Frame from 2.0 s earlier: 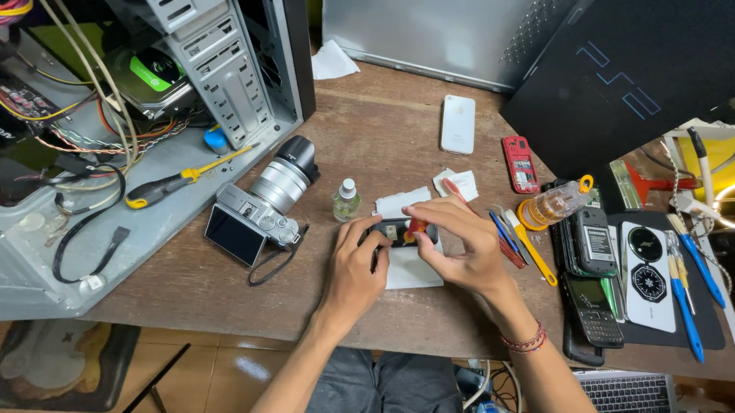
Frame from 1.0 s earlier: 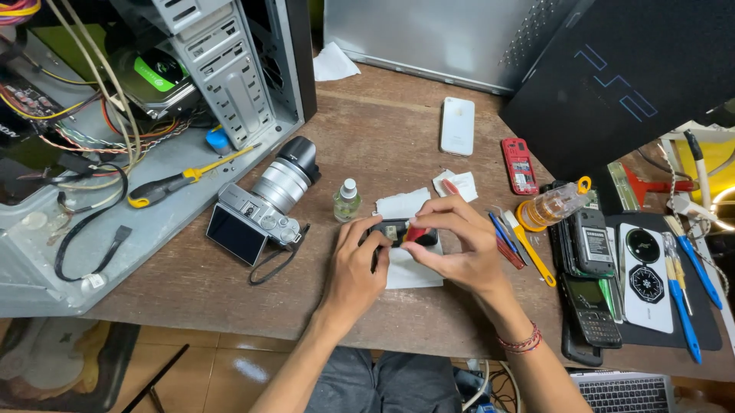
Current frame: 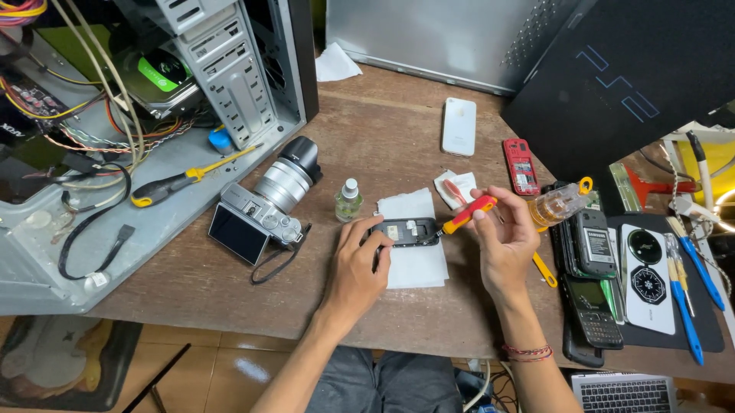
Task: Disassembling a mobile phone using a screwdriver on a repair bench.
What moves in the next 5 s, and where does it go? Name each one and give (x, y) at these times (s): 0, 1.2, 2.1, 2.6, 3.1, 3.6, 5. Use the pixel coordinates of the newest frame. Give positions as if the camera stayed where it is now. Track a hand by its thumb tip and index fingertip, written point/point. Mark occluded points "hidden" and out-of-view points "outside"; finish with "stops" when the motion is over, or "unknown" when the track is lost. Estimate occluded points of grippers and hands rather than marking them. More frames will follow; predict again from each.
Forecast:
small red and yellow screwdriver: (465, 215) (429, 231) (422, 232) (423, 230) (419, 237) (428, 235) (446, 230)
right hand: (475, 210)/(492, 187) (430, 236)/(437, 215) (417, 236)/(422, 218) (414, 233)/(428, 220) (415, 240)/(417, 228) (414, 238)/(421, 231) (446, 234)/(470, 214)

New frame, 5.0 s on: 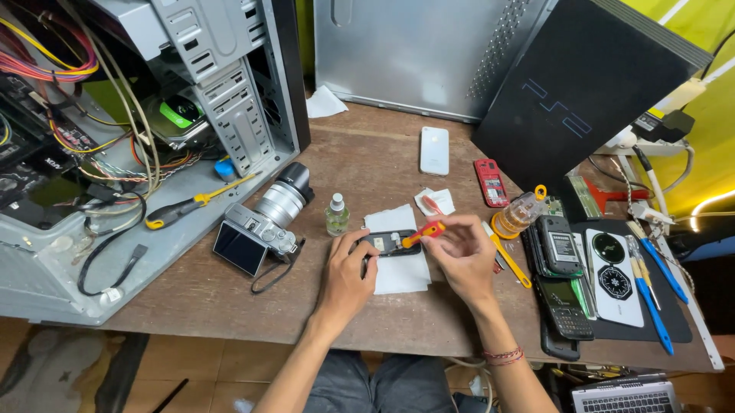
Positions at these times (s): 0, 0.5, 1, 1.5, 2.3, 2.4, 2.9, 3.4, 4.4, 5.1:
small red and yellow screwdriver: (421, 234) (444, 246) (408, 236) (400, 237) (407, 229) (407, 234) (408, 238) (408, 238) (415, 233) (422, 219)
right hand: (421, 237)/(441, 219) (453, 222)/(445, 212) (399, 256)/(397, 251) (396, 253)/(398, 254) (401, 248)/(404, 245) (403, 253)/(402, 251) (401, 252)/(397, 249) (403, 252)/(397, 250) (402, 257)/(401, 253) (402, 234)/(402, 230)

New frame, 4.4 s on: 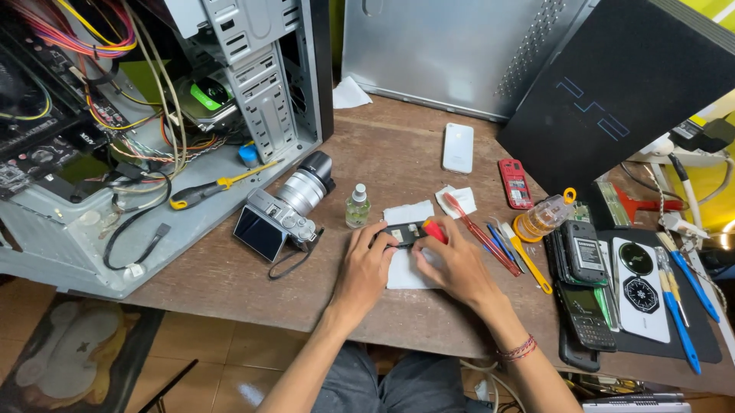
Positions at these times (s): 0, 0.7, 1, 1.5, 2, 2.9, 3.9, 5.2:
small red and yellow screwdriver: (434, 231) (443, 217) (438, 216) (442, 222) (423, 224) (381, 232) stops
left hand: (395, 246)/(393, 246) (391, 248)/(392, 247) (390, 248)/(392, 247) (384, 253)/(389, 239) (378, 255)/(383, 230) (381, 259)/(381, 228) stops
right hand: (420, 254)/(418, 250) (421, 231)/(422, 227) (419, 226)/(416, 222) (443, 212)/(447, 194) (421, 227)/(439, 209) (376, 243)/(383, 222) (381, 236)/(382, 219) (380, 230)/(377, 214)

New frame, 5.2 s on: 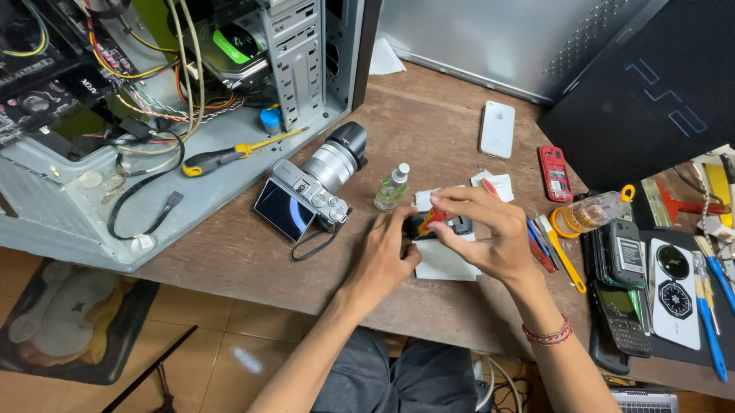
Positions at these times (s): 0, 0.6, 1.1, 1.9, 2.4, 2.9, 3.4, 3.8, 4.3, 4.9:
right hand: (429, 220)/(429, 203) (433, 222)/(430, 203) (432, 220)/(431, 207) (425, 233)/(426, 213) (433, 227)/(432, 212) (423, 233)/(425, 222) (432, 229)/(441, 212) (428, 223)/(433, 210) (429, 224)/(432, 219) (424, 227)/(430, 217)

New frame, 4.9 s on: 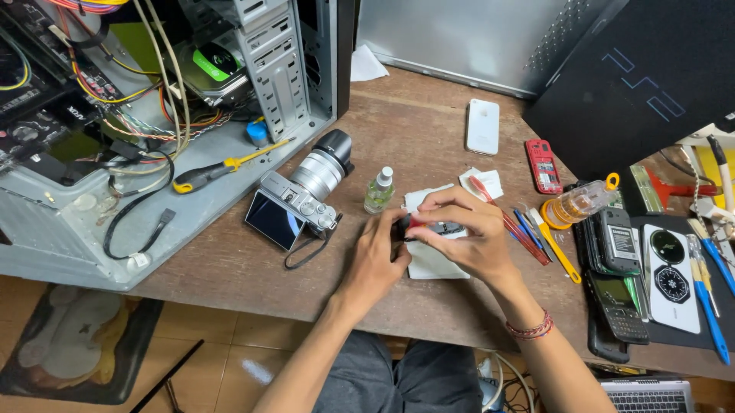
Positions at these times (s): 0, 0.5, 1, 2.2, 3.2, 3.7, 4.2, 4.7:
small red and yellow screwdriver: (415, 225) (417, 225) (416, 225) (417, 224) (416, 224) (429, 213) (424, 218) (468, 206)
left hand: (403, 251)/(405, 213) (403, 251)/(405, 212) (403, 250)/(406, 214) (403, 250)/(405, 213) (403, 252)/(406, 215) (401, 251)/(406, 219) (402, 250)/(406, 217) (401, 249)/(409, 230)
right hand: (408, 228)/(413, 218) (411, 230)/(416, 214) (407, 228)/(410, 218) (415, 226)/(414, 218) (411, 224)/(412, 213) (427, 220)/(429, 192) (416, 221)/(427, 208) (474, 202)/(493, 188)

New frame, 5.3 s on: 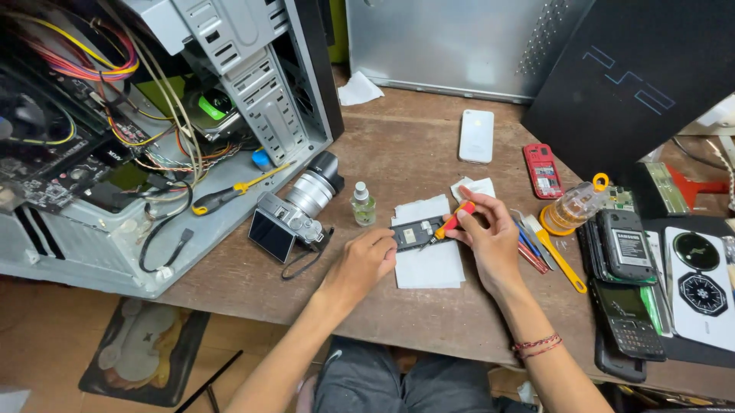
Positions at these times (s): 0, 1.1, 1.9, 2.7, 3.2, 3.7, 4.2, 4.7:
small red and yellow screwdriver: (451, 223) (451, 226) (452, 227) (450, 228) (449, 229) (455, 228) (462, 228) (497, 221)
left hand: (391, 248)/(393, 252) (393, 246)/(389, 246) (395, 250)/(396, 248) (396, 236)/(406, 226) (411, 231)/(422, 218) (395, 251)/(386, 223) stops
right hand: (458, 212)/(469, 195) (458, 214)/(467, 197) (458, 215)/(466, 199) (459, 216)/(464, 199) (456, 216)/(464, 200) (464, 215)/(472, 199) (475, 213)/(483, 201) (517, 206)/(524, 200)

